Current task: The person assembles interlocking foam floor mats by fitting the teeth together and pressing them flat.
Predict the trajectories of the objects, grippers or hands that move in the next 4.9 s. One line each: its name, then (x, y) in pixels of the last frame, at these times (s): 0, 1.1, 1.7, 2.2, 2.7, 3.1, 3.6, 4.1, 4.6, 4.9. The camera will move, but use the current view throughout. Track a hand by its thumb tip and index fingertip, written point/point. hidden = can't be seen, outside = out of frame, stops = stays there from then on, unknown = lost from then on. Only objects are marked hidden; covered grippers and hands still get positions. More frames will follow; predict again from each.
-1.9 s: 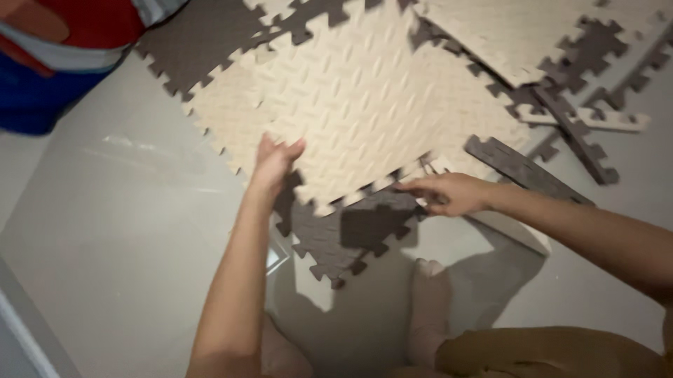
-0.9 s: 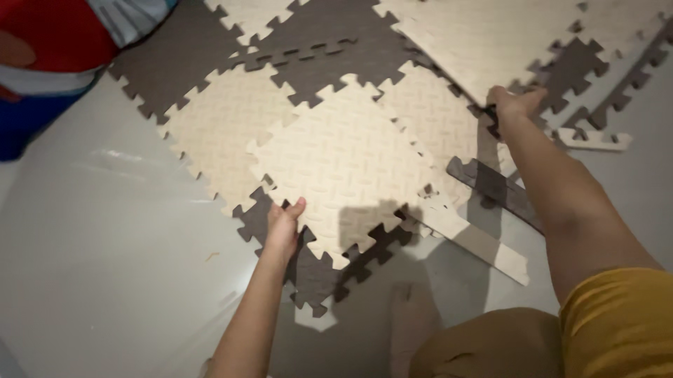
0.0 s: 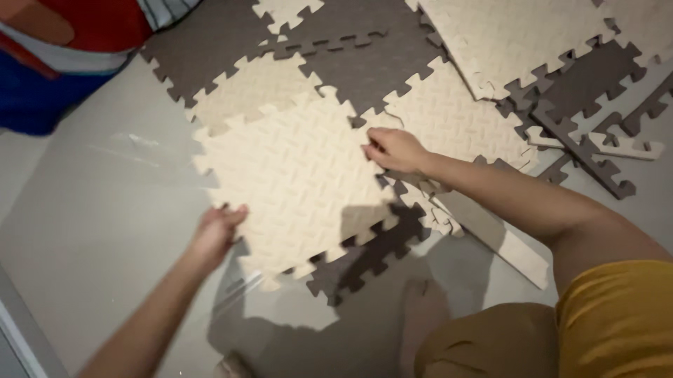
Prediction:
cream foam mat tile: (294, 184) (216, 271) (201, 288) (217, 273) (165, 327) (214, 314) (227, 299) (229, 300) (227, 317) (227, 317)
left hand: (246, 204)/(241, 201) (223, 268)/(213, 280) (209, 289)/(198, 299) (206, 288)/(191, 295) (215, 230)/(202, 210) (246, 228)/(235, 217) (244, 233)/(225, 230) (249, 233)/(227, 229) (268, 230)/(272, 212) (307, 277)/(302, 223)
right hand: (367, 147)/(373, 147) (328, 217)/(324, 202) (324, 242)/(307, 226) (315, 244)/(303, 213) (324, 206)/(318, 210) (324, 249)/(318, 243) (322, 274)/(308, 254) (332, 278)/(309, 257) (327, 275)/(305, 241) (332, 276)/(309, 240)

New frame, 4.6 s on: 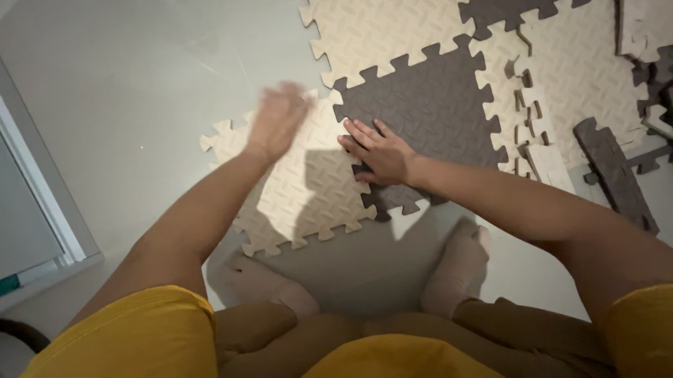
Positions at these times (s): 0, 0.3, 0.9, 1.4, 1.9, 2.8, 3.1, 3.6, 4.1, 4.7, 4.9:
left hand: (300, 118)/(308, 98) (334, 177)/(341, 118) (337, 189)/(347, 140) (327, 234)/(355, 182) (314, 237)/(352, 200) (323, 225)/(356, 185) (354, 174)/(334, 119) (498, 116)/(463, 54) (507, 125)/(483, 63) outside unknown
right hand: (357, 179)/(341, 138) (361, 182)/(344, 138) (366, 186)/(349, 141) (383, 197)/(351, 162) (392, 212)/(360, 185) (394, 190)/(362, 168) (453, 66)/(445, 17) (558, 6)/outside outside unknown

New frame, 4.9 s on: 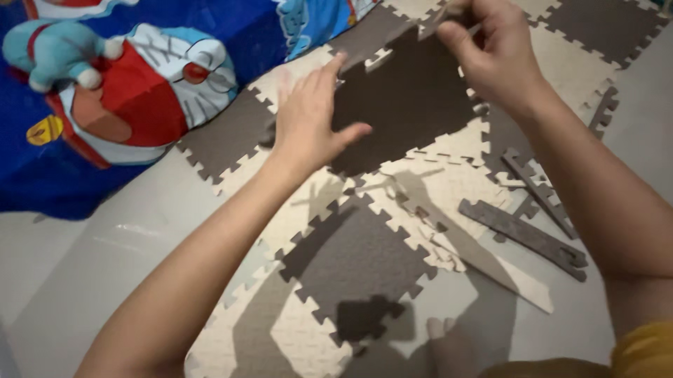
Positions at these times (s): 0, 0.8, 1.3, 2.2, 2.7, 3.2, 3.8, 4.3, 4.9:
dark brown foam mat tile: (394, 105) (164, 246) (189, 266) (184, 263) (194, 255) (168, 252) stops
left hand: (364, 128)/(331, 65) (137, 264)/(139, 259) (166, 281)/(163, 281) (171, 285)/(162, 289) (186, 282)/(158, 287) (229, 286)/(200, 254) (249, 323)/(257, 283) (249, 336)/(263, 288) (248, 330)/(246, 279)
right hand: (438, 29)/(442, 23) (295, 219)/(296, 206) (300, 246)/(290, 232) (290, 271)/(269, 249) (293, 272)/(268, 249) (293, 271)/(272, 242) (277, 301)/(257, 274) (243, 234)/(231, 213) (244, 238)/(240, 208)

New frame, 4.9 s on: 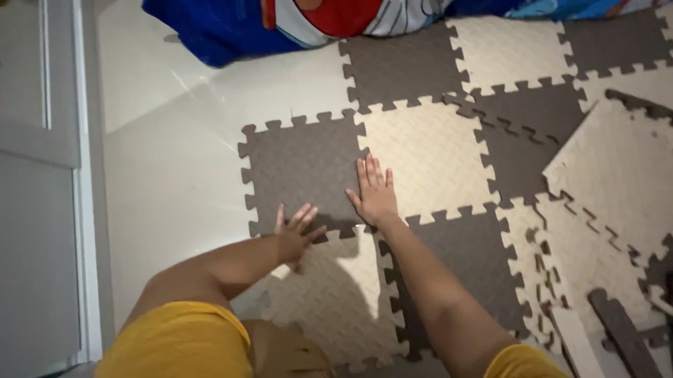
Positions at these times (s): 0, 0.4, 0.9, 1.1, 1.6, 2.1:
left hand: (306, 275)/(325, 226) (355, 229)/(340, 190) (338, 250)/(337, 215) (338, 250)/(338, 214) (364, 243)/(364, 203) (515, 243)/(520, 199)
right hand: (348, 191)/(362, 160) (367, 219)/(380, 190) (359, 207)/(386, 167) (357, 209)/(371, 161) (469, 172)/(472, 166) (584, 205)/(607, 224)

